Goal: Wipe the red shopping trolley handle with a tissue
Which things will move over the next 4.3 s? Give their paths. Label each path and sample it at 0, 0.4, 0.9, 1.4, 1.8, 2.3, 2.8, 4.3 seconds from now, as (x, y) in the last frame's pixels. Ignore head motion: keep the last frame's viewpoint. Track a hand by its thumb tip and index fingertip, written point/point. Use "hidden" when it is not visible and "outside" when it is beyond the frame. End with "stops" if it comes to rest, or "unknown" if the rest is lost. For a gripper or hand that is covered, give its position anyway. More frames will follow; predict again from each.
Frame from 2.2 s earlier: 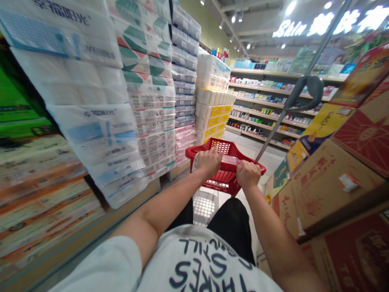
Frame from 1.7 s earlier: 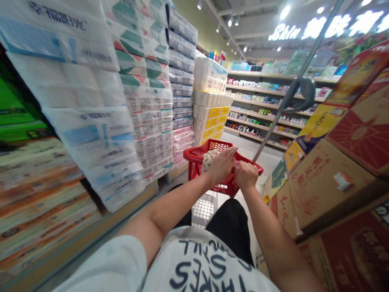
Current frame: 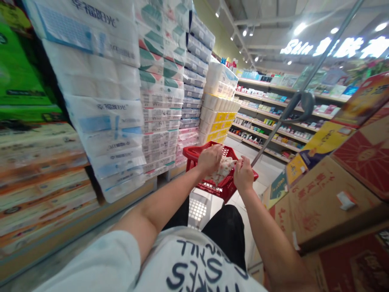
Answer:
crumpled patterned tissue: (224, 168) (211, 172) (224, 177) (230, 181) (219, 178) (234, 181) (236, 179) (218, 181)
left hand: (221, 153)/(224, 148) (208, 154)/(205, 156) (212, 156)/(209, 159) (209, 158)/(207, 160) (211, 158)/(208, 160) (211, 156)/(208, 158) (209, 155)/(206, 158) (211, 154)/(212, 161)
right hand: (239, 160)/(239, 156) (212, 160)/(215, 155) (229, 167)/(231, 160) (233, 175)/(234, 164) (223, 167)/(227, 159) (240, 171)/(242, 162) (242, 172)/(242, 169) (210, 179)/(214, 174)

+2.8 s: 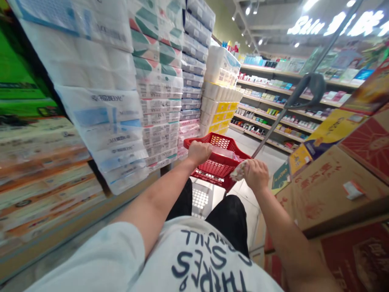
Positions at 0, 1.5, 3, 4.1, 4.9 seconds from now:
red shopping trolley: (220, 162) (216, 159) (225, 161) (231, 166) (234, 167)
crumpled patterned tissue: (239, 171) (220, 174) (193, 163) (192, 143) (202, 160)
left hand: (211, 148)/(208, 150) (213, 146)/(214, 153) (205, 150)/(201, 149) (194, 149)/(198, 144) (202, 164)/(205, 159)
right hand: (245, 164)/(245, 161) (212, 171)/(217, 166) (209, 157)/(212, 157) (216, 161)/(213, 160) (219, 163)/(215, 160)

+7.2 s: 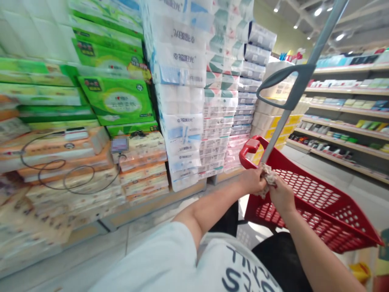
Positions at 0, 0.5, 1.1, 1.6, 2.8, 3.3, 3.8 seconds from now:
red shopping trolley: (301, 199) (297, 195) (286, 188) (287, 192) (288, 190) (272, 180) (272, 180)
crumpled patterned tissue: (267, 178) (258, 183) (251, 179) (249, 191) (246, 187) (249, 191) (247, 202)
right hand: (271, 183)/(267, 174) (263, 189)/(256, 181) (258, 184)/(251, 177) (256, 188)/(248, 182) (253, 190)/(246, 184) (255, 192)/(252, 184) (250, 196)/(245, 190)

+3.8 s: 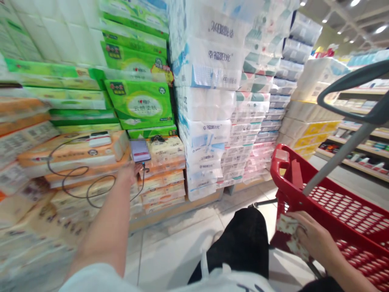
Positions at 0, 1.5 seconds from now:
smartphone with charging cable: (140, 151) (226, 201)
left hand: (136, 162)/(137, 161) (204, 230)/(212, 216)
right hand: (297, 227)/(287, 217) (260, 201)/(249, 176)

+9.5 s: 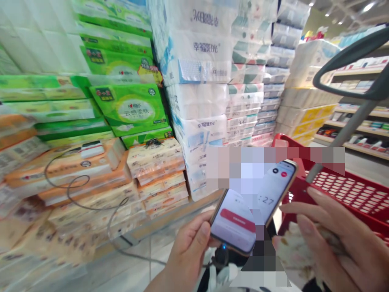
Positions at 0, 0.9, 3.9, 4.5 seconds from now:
red shopping trolley: (340, 191) (340, 191) (350, 198) (359, 195)
crumpled patterned tissue: (301, 251) (290, 229) (313, 196) (318, 188)
smartphone with charging cable: (252, 203) (248, 202) (142, 152) hidden
left hand: (210, 223)/(223, 212) (214, 220)/(224, 211) (151, 151)/(144, 147) (295, 167)/(298, 169)
right hand: (305, 227)/(297, 198) (297, 210)/(287, 182) (324, 196)/(316, 184) (325, 191)/(321, 178)

